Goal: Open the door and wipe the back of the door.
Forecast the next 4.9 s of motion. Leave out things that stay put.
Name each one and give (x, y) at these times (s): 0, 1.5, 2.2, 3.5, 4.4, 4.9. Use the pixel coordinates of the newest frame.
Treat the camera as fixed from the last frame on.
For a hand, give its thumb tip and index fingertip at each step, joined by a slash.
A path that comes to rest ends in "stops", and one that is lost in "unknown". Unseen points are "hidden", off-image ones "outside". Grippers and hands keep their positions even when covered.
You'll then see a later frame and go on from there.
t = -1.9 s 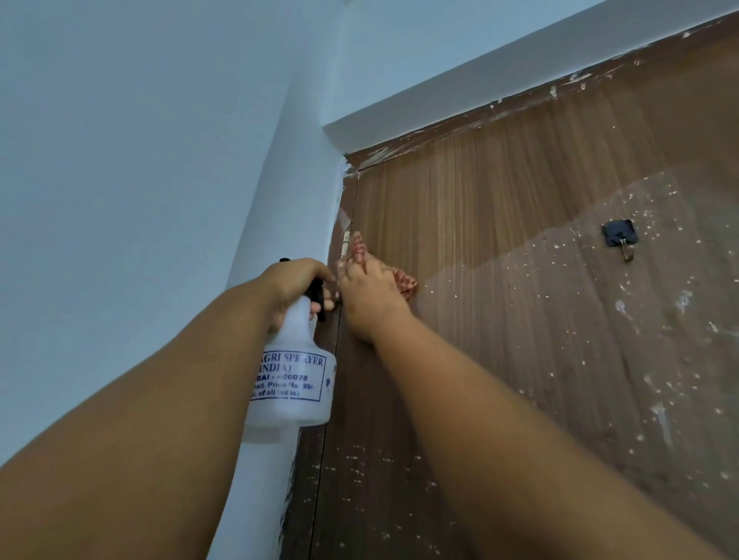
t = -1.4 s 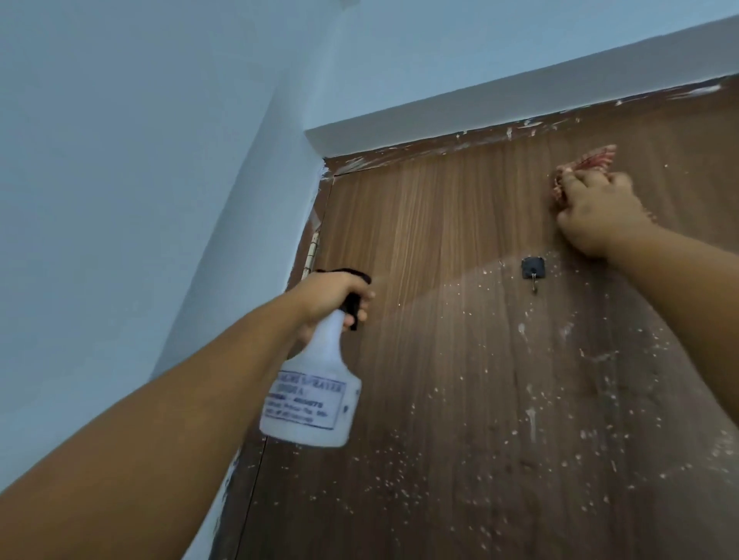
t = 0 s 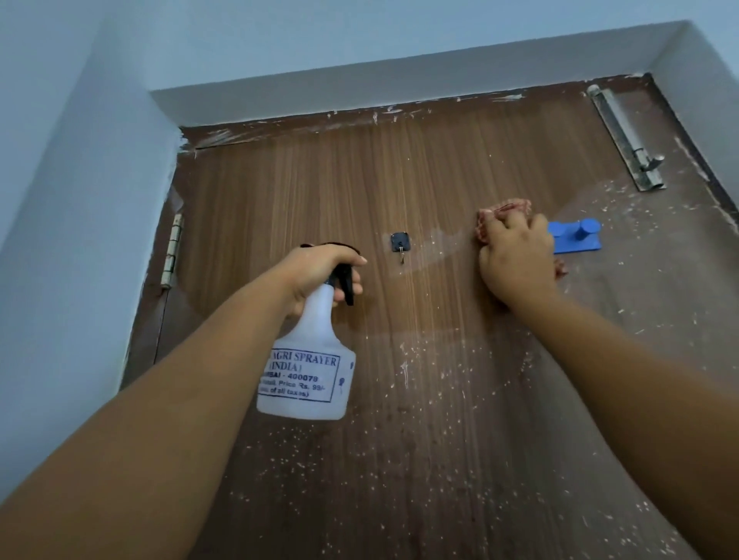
white spray bottle with black trigger: (311, 350) (353, 369) (351, 369) (514, 386) (553, 358) (552, 356)
red and white checked cloth: (508, 217) (389, 235) (433, 262) (548, 273) (602, 222) (596, 165)
left hand: (361, 264)/(359, 277) (381, 273)/(384, 284) (381, 279)/(385, 294) (556, 286)/(557, 302) (580, 256)/(579, 277) (581, 258)/(580, 278)
right hand: (490, 239)/(495, 211) (387, 232)/(378, 223) (426, 290)/(416, 271) (552, 315)/(531, 294) (590, 218)/(571, 214) (602, 169)/(586, 155)

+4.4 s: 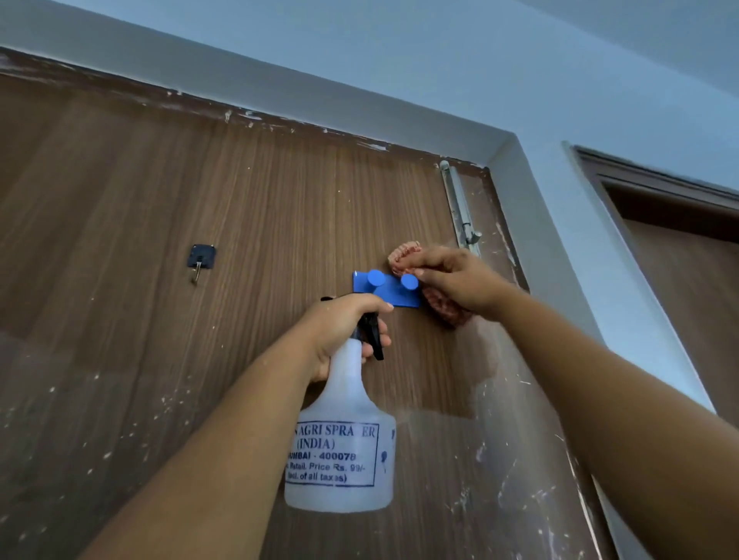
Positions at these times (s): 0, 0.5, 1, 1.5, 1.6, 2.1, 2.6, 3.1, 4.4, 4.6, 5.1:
white spray bottle with black trigger: (343, 425) (342, 422) (342, 429) (473, 361) (487, 348) (456, 319) (446, 325) (460, 385) outside outside outside
red and white checked cloth: (425, 281) (432, 227) (492, 267) (519, 300) (520, 300) (484, 230) (460, 174) (505, 253) (446, 423) (533, 356) (468, 377)
left hand: (391, 309)/(386, 332) (392, 312)/(389, 333) (390, 317)/(389, 339) (503, 276)/(508, 284) (511, 267)/(517, 276) (485, 237)/(482, 244) (471, 249)/(468, 254) (499, 300)/(493, 311) (483, 452)/(475, 472) (449, 471)/(444, 478) (417, 478)/(407, 486)
right hand: (416, 274)/(400, 267) (435, 231)/(426, 216) (488, 277)/(487, 267) (513, 319)/(517, 310) (512, 317)/(517, 309) (492, 236)/(485, 227) (468, 171)/(456, 164) (496, 265)/(485, 249) (450, 490)/(432, 456) (532, 375)/(532, 349) (461, 407)/(466, 372)

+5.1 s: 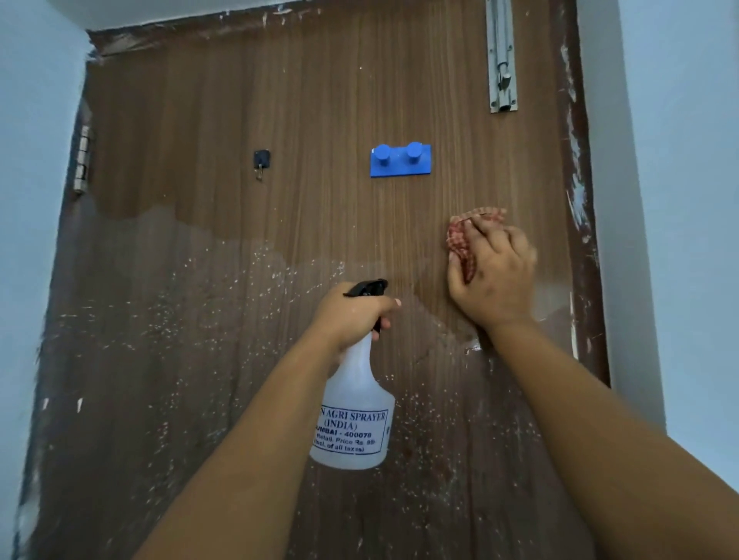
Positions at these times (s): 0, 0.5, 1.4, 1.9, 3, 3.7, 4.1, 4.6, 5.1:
white spray bottle with black trigger: (353, 398) (260, 377) (157, 367) (148, 366) (27, 371) (35, 344) (25, 350) stops
red and white checked cloth: (469, 231) (383, 239) (249, 271) (243, 257) (185, 220) (117, 219) (110, 171) (89, 187) (129, 211)
left hand: (396, 299)/(392, 304) (309, 282)/(308, 296) (204, 276)/(210, 291) (187, 275)/(190, 289) (91, 278)/(91, 282) (73, 256)/(77, 264) (55, 250)/(60, 267) (53, 247)/(58, 272) (52, 276)/(47, 271)
right hand: (456, 255)/(471, 227) (372, 265)/(369, 245) (240, 302)/(238, 284) (226, 288)/(229, 259) (183, 239)/(190, 219) (117, 249)/(106, 226) (113, 173)/(117, 159) (92, 190)/(94, 175) (126, 230)/(125, 212)

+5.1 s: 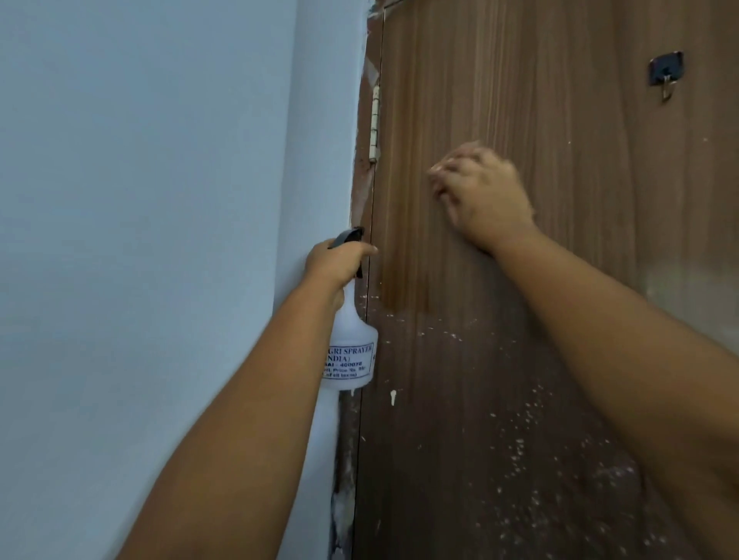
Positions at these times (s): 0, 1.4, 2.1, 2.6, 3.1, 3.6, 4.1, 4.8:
white spray bottle with black trigger: (350, 333) (329, 459) (424, 516) (419, 509) (479, 529) (508, 534) outside outside
red and white checked cloth: (448, 171) (370, 264) (603, 170) (438, 352) outside (610, 337) (667, 371) outside
left hand: (374, 250)/(360, 245) (352, 339)/(351, 349) (457, 386)/(457, 393) (453, 367)/(456, 373) (521, 388)/(519, 408) (550, 387)/(549, 399) (666, 409)/(666, 423) outside
right hand: (446, 194)/(438, 174) (372, 298)/(359, 269) (581, 209)/(591, 171) (445, 409)/(440, 400) outside (608, 385)/(589, 347) (660, 431)/(635, 386) outside

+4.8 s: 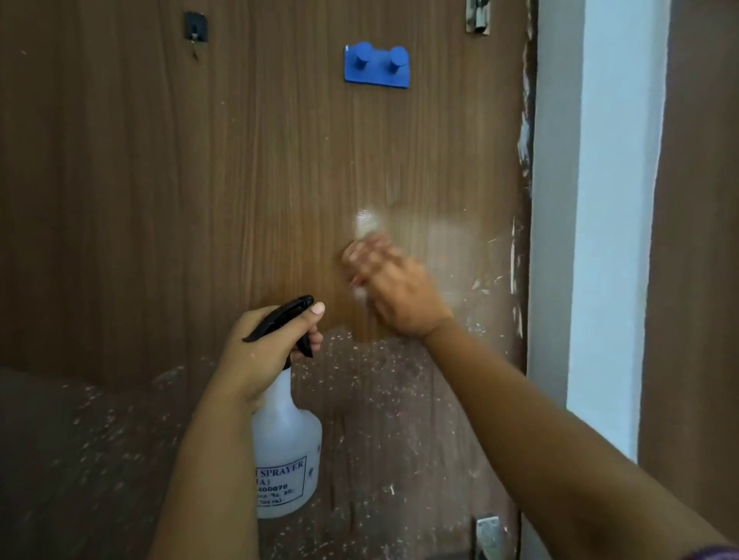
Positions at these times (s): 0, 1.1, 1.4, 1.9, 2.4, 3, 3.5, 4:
white spray bottle with black trigger: (283, 433) (381, 460) (346, 457) (289, 430) (232, 382) (317, 163) (310, 174) (302, 178)
red and white checked cloth: (364, 252) (419, 279) (452, 206) (474, 149) (455, 133) (467, 150) (403, 32) (367, 93)
left hand: (321, 305)/(320, 326) (409, 342)/(406, 357) (376, 336)/(372, 351) (323, 309)/(319, 331) (285, 265)/(279, 292) (369, 62)/(356, 77) (330, 59)/(336, 82) (331, 62)/(338, 88)
right hand: (370, 280)/(359, 251) (423, 311)/(410, 285) (435, 230)/(438, 209) (458, 166)/(475, 147) (440, 153)/(450, 129) (451, 168)/(467, 148) (379, 74)/(387, 36) (372, 107)/(379, 75)

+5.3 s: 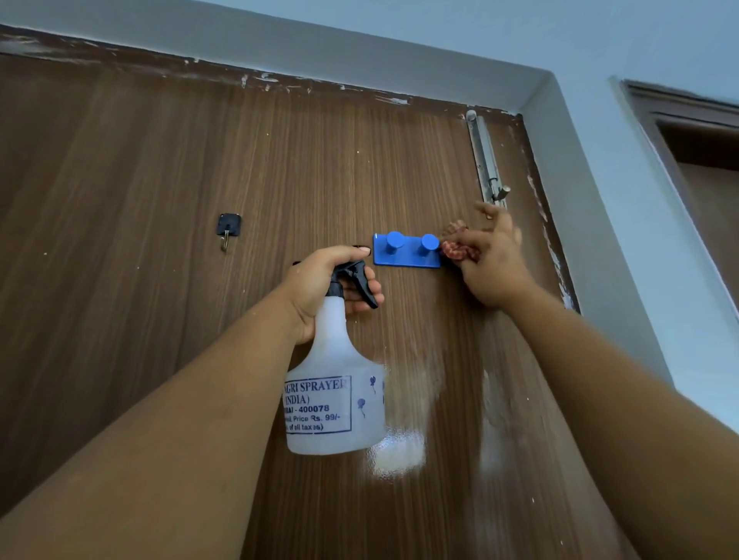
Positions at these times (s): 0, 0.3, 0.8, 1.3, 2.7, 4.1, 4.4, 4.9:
white spray bottle with black trigger: (334, 374) (334, 378) (334, 379) (334, 373) (324, 379) (318, 390) (326, 385) (332, 381)
red and white checked cloth: (458, 245) (435, 221) (437, 221) (395, 259) (401, 246) (369, 237) (446, 277) (415, 303)
left hand: (370, 253)/(376, 276) (366, 252)/(372, 275) (366, 252)/(373, 279) (364, 242)/(374, 276) (368, 249)/(378, 287) (367, 276)/(376, 296) (369, 275)/(375, 293) (374, 277)/(382, 296)
right hand: (456, 253)/(447, 241) (427, 226)/(424, 218) (426, 224)/(417, 208) (410, 278)/(414, 239) (419, 256)/(404, 216) (376, 267)/(373, 256) (467, 292)/(450, 259) (434, 325)/(423, 288)

